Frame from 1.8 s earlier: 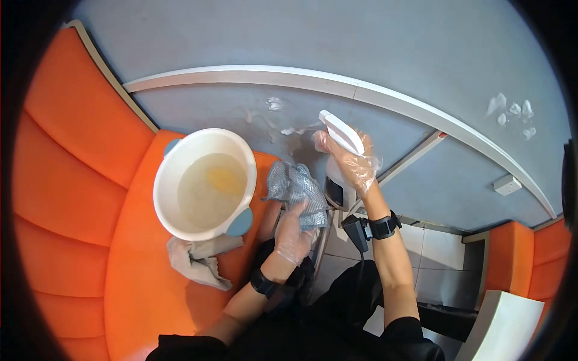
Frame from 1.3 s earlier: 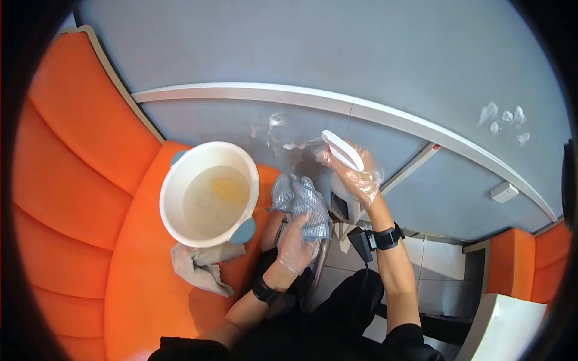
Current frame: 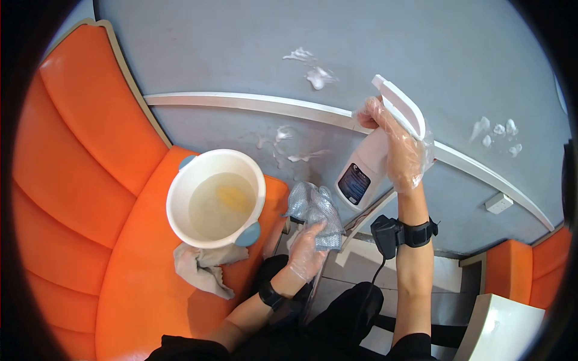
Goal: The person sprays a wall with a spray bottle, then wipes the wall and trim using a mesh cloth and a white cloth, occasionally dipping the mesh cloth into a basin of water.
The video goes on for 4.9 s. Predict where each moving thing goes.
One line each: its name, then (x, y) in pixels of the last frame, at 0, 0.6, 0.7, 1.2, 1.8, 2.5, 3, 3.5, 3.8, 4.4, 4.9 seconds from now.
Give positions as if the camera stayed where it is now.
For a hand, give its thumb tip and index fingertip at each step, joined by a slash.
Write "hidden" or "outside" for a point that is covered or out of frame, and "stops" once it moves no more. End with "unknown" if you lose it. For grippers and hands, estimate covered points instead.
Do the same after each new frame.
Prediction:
white spray bottle: (368, 161) (356, 164) (358, 171) (378, 195) (412, 275) (411, 282) stops
silver-gray mesh cloth: (314, 211) (315, 212) (315, 212) (316, 215) (347, 220) (369, 216) (398, 215) (441, 206) (450, 205) (442, 194) (432, 218)
left hand: (323, 222)/(326, 215) (322, 222)/(327, 217) (323, 222)/(328, 217) (324, 223)/(329, 219) (350, 226)/(350, 224) (372, 222)/(371, 221) (398, 228)/(385, 221) (397, 211)/(399, 213) (392, 207)/(393, 210) (391, 217)/(391, 221) (395, 226)/(394, 233)
right hand: (371, 107)/(367, 103) (345, 114)/(342, 109) (347, 119)/(342, 114) (385, 155)/(384, 143) (425, 253)/(426, 255) (423, 280)/(434, 290) (399, 225)/(407, 215) (440, 209)/(448, 211) (444, 203)/(450, 211) (440, 188)/(452, 193) (434, 212)/(442, 216)

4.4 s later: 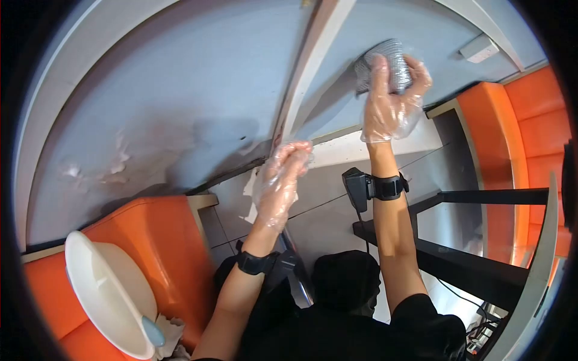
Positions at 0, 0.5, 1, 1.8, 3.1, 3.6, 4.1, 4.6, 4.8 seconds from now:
silver-gray mesh cloth: (385, 68) (373, 105) (400, 53) (320, 163) (335, 169) (317, 160) (316, 57) (325, 82) (299, 131)
left hand: (303, 149)/(307, 148) (319, 159)/(323, 165) (314, 146)/(318, 148) (323, 182)/(309, 154) (341, 177)/(331, 151) (297, 159)/(307, 143) (246, 169)/(241, 151) (237, 172)/(232, 153) (238, 172)/(234, 155)
right hand: (377, 59)/(404, 60) (373, 97)/(387, 94) (385, 49)/(415, 50) (314, 148)/(322, 141) (347, 148)/(344, 132) (314, 175)/(319, 140) (321, 75)/(334, 47) (326, 92)/(342, 71) (306, 137)/(307, 118)

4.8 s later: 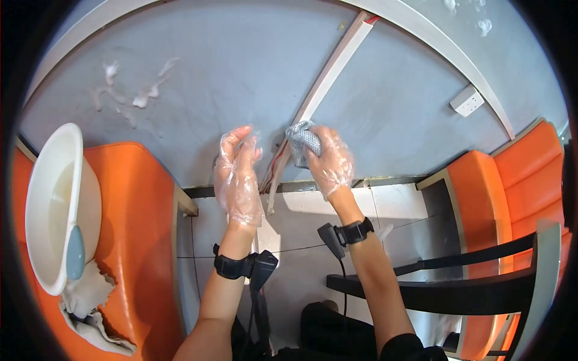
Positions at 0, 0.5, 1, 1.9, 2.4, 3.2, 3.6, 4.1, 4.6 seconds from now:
silver-gray mesh cloth: (303, 142) (340, 35) (403, 96) (372, 69) (377, 95) (291, 162) (209, 85) (232, 172) (231, 81)
left hand: (248, 139)/(248, 130) (240, 135)/(240, 126) (217, 135)/(220, 123) (266, 143)/(267, 134) (272, 154)/(272, 148) (299, 169)/(281, 142) (214, 105)/(196, 66) (236, 180)/(243, 171) (222, 107)/(234, 78)
right hand: (308, 150)/(313, 131) (347, 52)/(357, 21) (407, 90)/(420, 88) (369, 90)/(378, 65) (368, 96)/(393, 93) (309, 167)/(298, 161) (358, 145)/(342, 136) (341, 151)/(327, 148) (311, 152)/(303, 148)

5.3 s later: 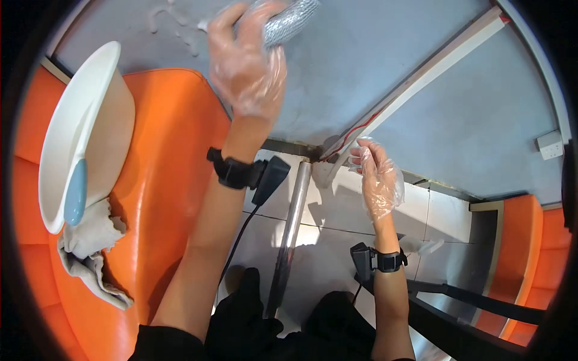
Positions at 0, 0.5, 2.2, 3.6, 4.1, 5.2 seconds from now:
silver-gray mesh cloth: (287, 22) (288, 145) (46, 103) (69, 121) outside outside
left hand: (266, 44)/(277, 9) (290, 155)/(284, 134) (231, 138)/(243, 130) (207, 146)/(210, 123) (217, 142)/(221, 121) (240, 156)/(244, 145)
right hand: (365, 149)/(359, 141) (318, 168)/(336, 139) (37, 106)/(42, 95) (55, 134)/(67, 106) (133, 10)/(106, 11) (262, 8)/outside

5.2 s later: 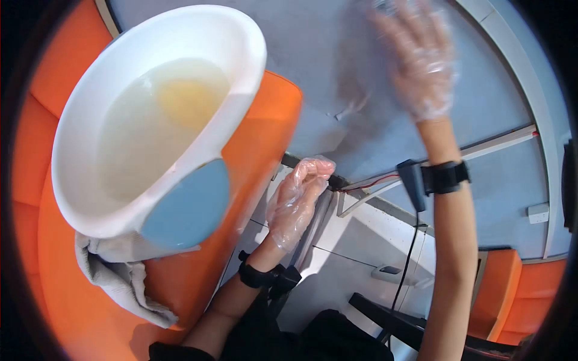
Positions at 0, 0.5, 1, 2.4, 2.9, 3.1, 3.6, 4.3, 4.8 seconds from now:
silver-gray mesh cloth: (388, 9) (394, 95) (354, 160) (365, 147) (344, 166) (369, 162) hidden hidden (386, 151)
left hand: (323, 180)/(330, 170) (324, 176)/(328, 168) (313, 178)/(319, 171) (310, 179)/(310, 178) (352, 181)/(332, 155) (378, 163)/(367, 136) (418, 118)/(442, 107) (414, 137)/(441, 128) (379, 150)/(406, 151)
right hand: (394, 60)/(367, 25) (395, 115)/(381, 94) (353, 170)/(338, 154) (356, 162)/(356, 146) (353, 182)/(351, 158) (405, 169)/(381, 151) (448, 186)/(430, 172) (421, 190)/(410, 184) (413, 194)/(403, 188)

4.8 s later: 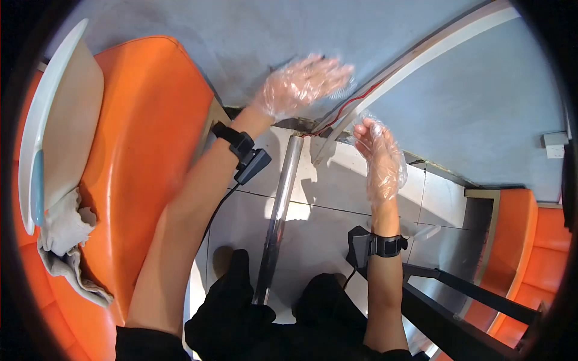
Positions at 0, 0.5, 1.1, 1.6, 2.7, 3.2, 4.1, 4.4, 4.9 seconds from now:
silver-gray mesh cloth: (327, 79) (337, 67) (333, 127) (300, 12) (254, 49) (320, 84) (295, 124) (286, 152) (302, 38)
left hand: (319, 81)/(353, 74) (336, 77)/(367, 69) (321, 148)/(320, 123) (260, 130)/(260, 117) (255, 136)/(256, 131) (259, 139)/(262, 135) (277, 149)/(268, 133) (296, 156)/(284, 131) (302, 47)/(311, 15)
right hand: (376, 126)/(365, 121) (370, 125)/(356, 121) (335, 120)/(340, 104) (307, 35)/(271, 9) (247, 71)/(220, 58) (319, 102)/(303, 96) (301, 140)/(296, 123) (301, 149)/(289, 144) (310, 160)/(305, 159)

